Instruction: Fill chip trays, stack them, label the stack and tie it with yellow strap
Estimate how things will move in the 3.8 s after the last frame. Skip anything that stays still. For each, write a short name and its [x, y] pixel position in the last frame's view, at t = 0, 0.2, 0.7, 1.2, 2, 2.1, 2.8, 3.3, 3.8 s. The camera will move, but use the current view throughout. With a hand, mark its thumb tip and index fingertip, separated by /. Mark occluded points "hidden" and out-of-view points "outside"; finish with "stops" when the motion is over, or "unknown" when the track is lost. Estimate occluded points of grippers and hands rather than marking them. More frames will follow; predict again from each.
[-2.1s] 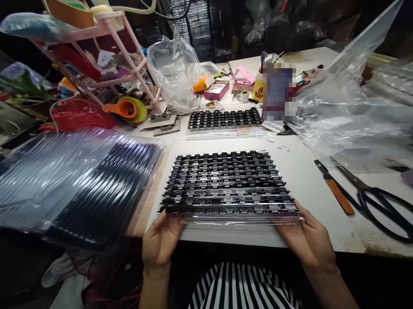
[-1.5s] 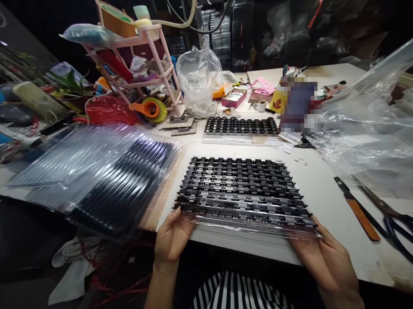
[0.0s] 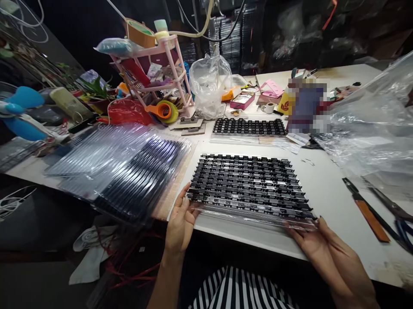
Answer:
left hand: [189, 198]/[188, 184] [184, 198]/[179, 182] [186, 197]/[181, 182] [183, 198]/[186, 183] [183, 197]/[188, 183] [182, 197]/[187, 184] [181, 198]/[189, 195] stops
right hand: [315, 215]/[307, 200] [315, 215]/[309, 202] [316, 214]/[308, 200] [323, 217]/[305, 208] [323, 215]/[308, 206] [324, 214]/[310, 206] [338, 215]/[323, 215] [340, 216]/[323, 215] [331, 221]/[317, 218]

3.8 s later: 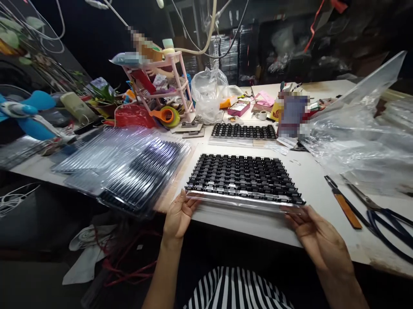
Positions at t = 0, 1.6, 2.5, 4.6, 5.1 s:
clear ribbed plastic chip tray: [242, 181] [245, 195] stops
left hand: [184, 191]/[189, 189] [236, 173]/[237, 155] [188, 187]/[188, 179] [150, 201]/[158, 200] [170, 183]/[164, 174]
right hand: [308, 207]/[298, 206] [252, 274]/[233, 256] [298, 198]/[293, 190] unknown

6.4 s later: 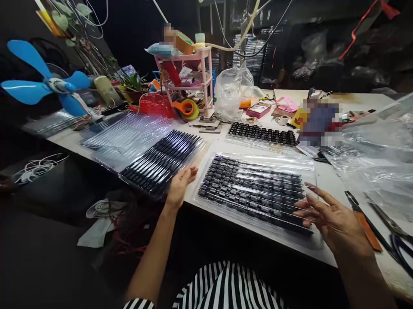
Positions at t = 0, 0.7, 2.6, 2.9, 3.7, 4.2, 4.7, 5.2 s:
clear ribbed plastic chip tray: [253, 195] [254, 195] [274, 212] [255, 192] [256, 194] [251, 192] [256, 187] [262, 188]
clear ribbed plastic chip tray: [253, 189] [255, 191] [275, 205] [253, 195] [254, 197] [250, 195] [256, 191] [260, 192]
left hand: [190, 169]/[195, 167] [212, 165]/[213, 159] [202, 185]/[206, 177] [212, 161]/[208, 172] [216, 167]/[217, 159] [209, 176]/[211, 167] [210, 177]/[213, 171] [211, 178]/[215, 171]

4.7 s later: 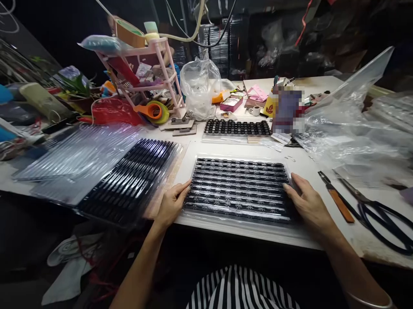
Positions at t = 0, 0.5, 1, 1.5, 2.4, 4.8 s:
clear ribbed plastic chip tray: [240, 189] [245, 190] [276, 150] [299, 152] [303, 145] hidden
left hand: [189, 189]/[192, 180] [191, 190]/[194, 181] [175, 178]/[179, 173] [193, 201]/[197, 196] [241, 237]/[250, 225] [228, 195]/[234, 194]
right hand: [285, 184]/[289, 174] [299, 178]/[294, 167] [338, 175]/[324, 159] [347, 196]/[334, 182] [351, 199]/[334, 182] unknown

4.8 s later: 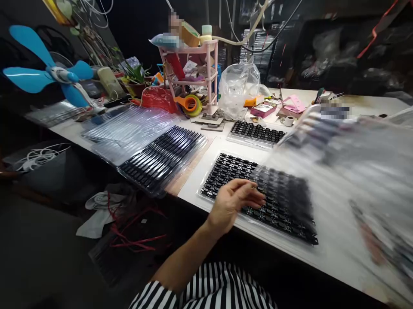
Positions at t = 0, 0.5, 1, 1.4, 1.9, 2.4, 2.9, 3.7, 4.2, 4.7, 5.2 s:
clear ribbed plastic chip tray: hidden [349, 166] [380, 200] [282, 175] [262, 191] [253, 186] [255, 189] [265, 229] [258, 188] [255, 192] [257, 192]
clear ribbed plastic chip tray: [258, 194] [258, 194] [258, 194] [258, 194] [257, 194] [249, 190] [251, 193] [260, 232] [255, 183] [253, 190] [255, 190]
left hand: [250, 185]/[254, 187] [325, 250]/[313, 220] [323, 254]/[310, 232] [215, 166]/[214, 159] [212, 172]/[213, 171] [233, 172]/[229, 157] [224, 174]/[224, 161] [199, 204]/[211, 194] [216, 151]/[211, 161] [249, 173]/[247, 158] [232, 164]/[240, 164]

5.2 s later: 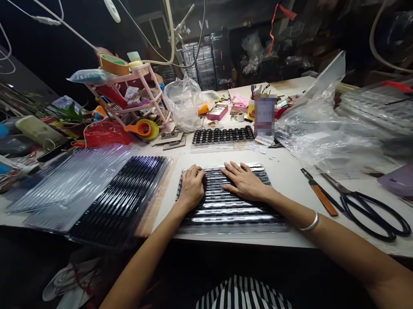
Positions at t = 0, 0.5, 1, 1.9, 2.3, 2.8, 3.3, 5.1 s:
clear ribbed plastic chip tray: [229, 197] [229, 197] [228, 199] [224, 199] [231, 220] [295, 260] outside hidden
clear ribbed plastic chip tray: [229, 195] [229, 194] [228, 196] [224, 197] [231, 218] [291, 255] outside hidden
left hand: [198, 179]/[207, 176] [202, 180]/[208, 180] [185, 196]/[184, 181] [202, 189]/[198, 175] [196, 185]/[197, 174] unknown
right hand: [222, 187]/[221, 169] [223, 186]/[220, 170] [242, 186]/[242, 167] [248, 197]/[244, 180] [285, 245]/[275, 222] outside outside [310, 249]/[300, 235]

